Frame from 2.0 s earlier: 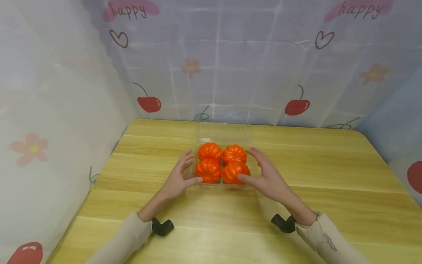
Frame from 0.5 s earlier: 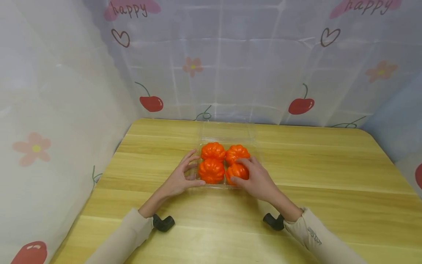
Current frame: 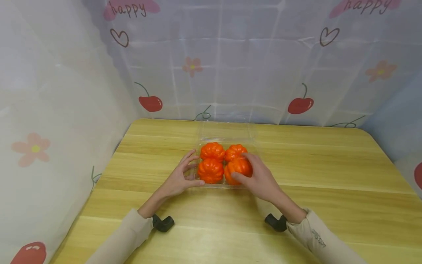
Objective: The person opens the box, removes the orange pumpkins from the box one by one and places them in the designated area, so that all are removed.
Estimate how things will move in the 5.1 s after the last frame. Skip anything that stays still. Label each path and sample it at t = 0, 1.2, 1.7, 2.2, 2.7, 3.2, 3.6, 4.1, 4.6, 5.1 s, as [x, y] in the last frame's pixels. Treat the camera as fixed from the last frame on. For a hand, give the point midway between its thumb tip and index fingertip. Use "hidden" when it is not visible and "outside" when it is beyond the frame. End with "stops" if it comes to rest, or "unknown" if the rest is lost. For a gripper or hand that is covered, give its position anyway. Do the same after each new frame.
small orange pumpkin: [238, 171] [247, 171] [249, 171] [257, 170] [266, 167] [281, 159] [285, 156] [281, 157] stops
right hand: [238, 165] [248, 170] [247, 172] [254, 169] [265, 167] [280, 159] [284, 155] [282, 157] stops

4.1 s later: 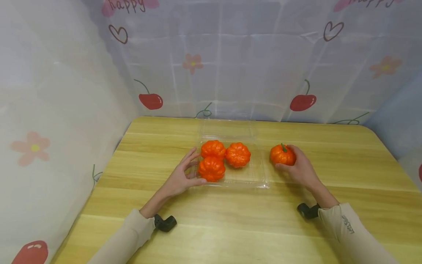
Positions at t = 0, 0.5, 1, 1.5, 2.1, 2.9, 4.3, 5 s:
right hand: [284, 155] [283, 157] [283, 157] [286, 155] [275, 156] [221, 165] [214, 166] [215, 165]

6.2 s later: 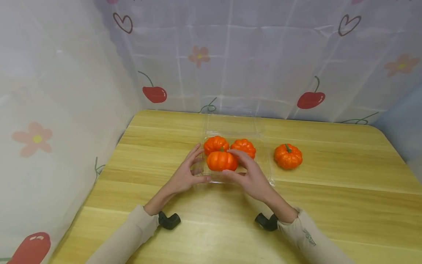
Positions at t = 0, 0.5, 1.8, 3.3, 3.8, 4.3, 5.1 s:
small orange pumpkin: [222, 161] [231, 164] [268, 166] [317, 160] [321, 160] [318, 159] [316, 161]
right hand: [226, 162] [234, 167] [269, 166] [320, 159] [322, 160] [319, 160] [317, 161]

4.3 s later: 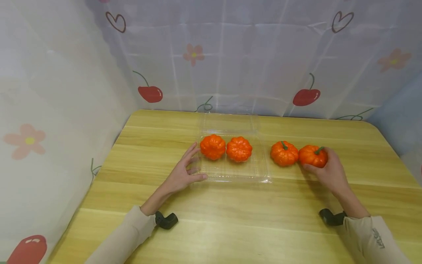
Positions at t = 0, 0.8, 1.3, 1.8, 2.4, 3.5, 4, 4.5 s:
small orange pumpkin: [239, 150] [239, 150] [239, 150] [239, 150] [239, 150] [237, 161] [236, 165] [236, 166]
right hand: [314, 156] [312, 158] [315, 156] [307, 152] [250, 146] [238, 153] [233, 157] [233, 158]

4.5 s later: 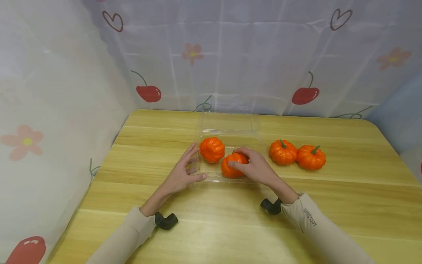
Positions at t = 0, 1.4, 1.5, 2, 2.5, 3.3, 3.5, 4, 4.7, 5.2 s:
small orange pumpkin: [235, 165] [245, 156] [247, 157] [255, 160] [260, 166] [271, 169] [276, 170] [287, 172] [291, 178] [289, 179]
right hand: [232, 157] [245, 155] [247, 157] [257, 162] [261, 164] [270, 166] [275, 167] [286, 169] [289, 177] [288, 177]

